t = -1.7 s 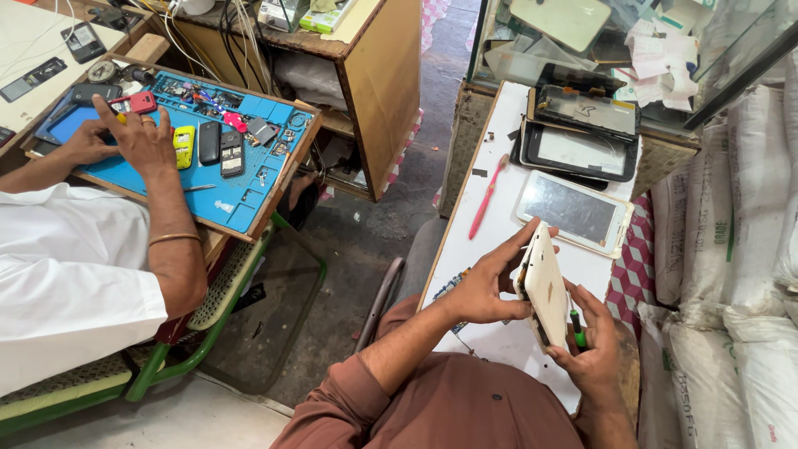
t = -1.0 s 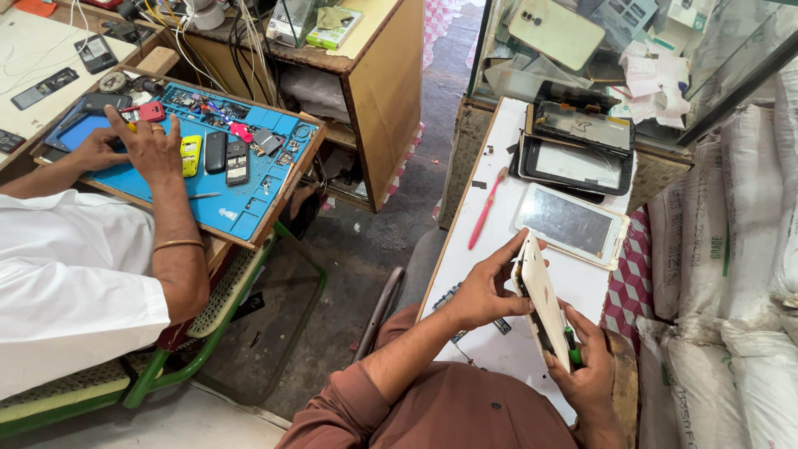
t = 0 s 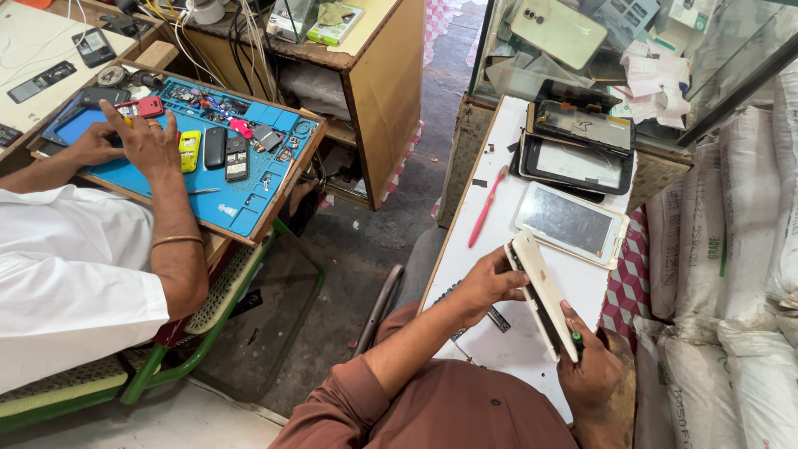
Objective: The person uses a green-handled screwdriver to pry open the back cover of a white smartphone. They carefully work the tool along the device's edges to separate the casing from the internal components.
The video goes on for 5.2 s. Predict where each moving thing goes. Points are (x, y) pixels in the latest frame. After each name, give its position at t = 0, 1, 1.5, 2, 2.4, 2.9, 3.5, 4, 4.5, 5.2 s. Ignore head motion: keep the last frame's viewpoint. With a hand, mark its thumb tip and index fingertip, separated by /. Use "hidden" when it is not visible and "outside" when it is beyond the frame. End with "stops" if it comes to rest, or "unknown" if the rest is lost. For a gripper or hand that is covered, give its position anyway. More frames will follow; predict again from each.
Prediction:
green-handled screwdriver: (576, 338) (578, 344) (576, 346) (574, 342) (565, 341) (571, 338) (562, 336) (553, 334) stops
left hand: (527, 278)/(534, 251) (538, 313)/(545, 281) (532, 299)/(551, 296) (531, 302)/(550, 296) (529, 300)/(545, 293) (528, 293)/(543, 296) (530, 306)/(547, 310) (530, 309)/(546, 310) (524, 309)/(542, 306) (525, 308)/(540, 305)
right hand: (561, 330)/(572, 321) (546, 335)/(571, 319) (546, 334)/(570, 320) (550, 336)/(572, 316) (551, 341)/(566, 325) (542, 333)/(565, 311) (544, 333)/(560, 313) (550, 336)/(559, 317) stops

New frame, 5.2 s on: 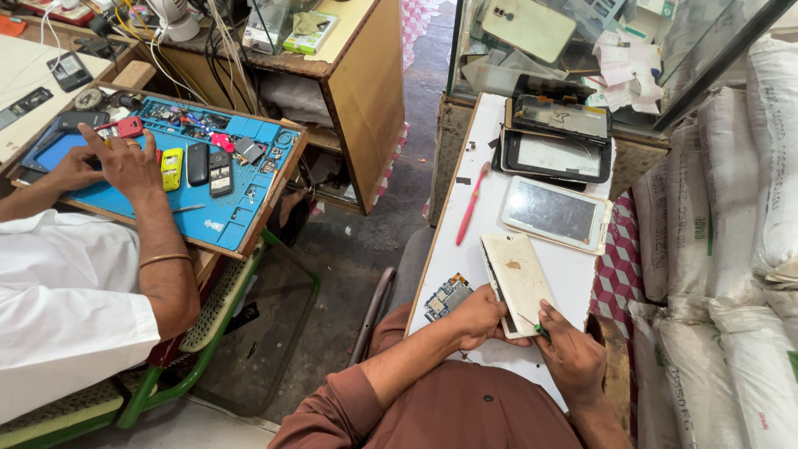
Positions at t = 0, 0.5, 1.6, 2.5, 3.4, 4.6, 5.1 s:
green-handled screwdriver: (540, 331) (542, 332) (584, 362) (586, 360) (583, 364) (588, 361) (582, 356)
left hand: (514, 302)/(529, 299) (515, 301)/(529, 299) (505, 276)/(519, 277) (523, 294)/(535, 286) (517, 297)/(526, 285) (512, 300)/(525, 293) (510, 299)/(523, 290)
right hand: (537, 330)/(543, 314) (527, 333)/(538, 311) (570, 354)/(570, 333) (578, 350)/(583, 334) (570, 348)/(572, 332) (568, 347)/(569, 331) (578, 350)/(568, 328)

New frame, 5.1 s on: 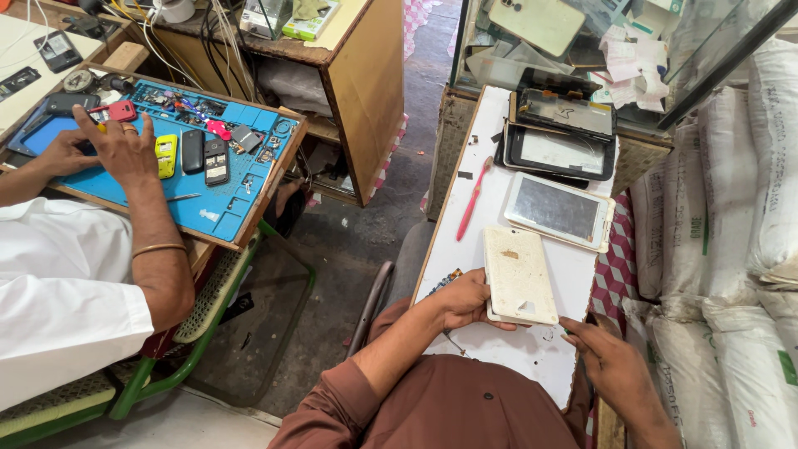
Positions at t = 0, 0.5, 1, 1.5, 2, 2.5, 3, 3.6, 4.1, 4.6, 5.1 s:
white smartphone with loose back cover: (519, 276) (519, 276) (520, 274) (521, 276) (523, 277) (515, 306) (508, 317) (502, 320) (502, 319) (514, 283) (516, 280)
green-handled screwdriver: (577, 345) (565, 364) (564, 360) (587, 349) (581, 338) (538, 351) (514, 351) (502, 334) (506, 327) (527, 293) (531, 291)
left hand: (508, 288)/(521, 280) (505, 288)/(520, 277) (507, 285)/(520, 277) (510, 283)/(518, 268) (514, 285)/(523, 258) (509, 293)/(527, 273) (504, 284)/(516, 275) (488, 292)/(510, 286) (489, 265)/(506, 274) (510, 325)/(511, 238) (515, 330)/(516, 259)
right hand: (574, 340)/(565, 318) (554, 354)/(556, 338) (550, 353)/(555, 337) (564, 341)/(575, 327) (556, 336)/(564, 306) (510, 377)/(519, 305) (492, 375)/(500, 293) (495, 381)/(483, 284) (489, 368)/(495, 278) (504, 334)/(515, 243) (508, 330)/(518, 241)

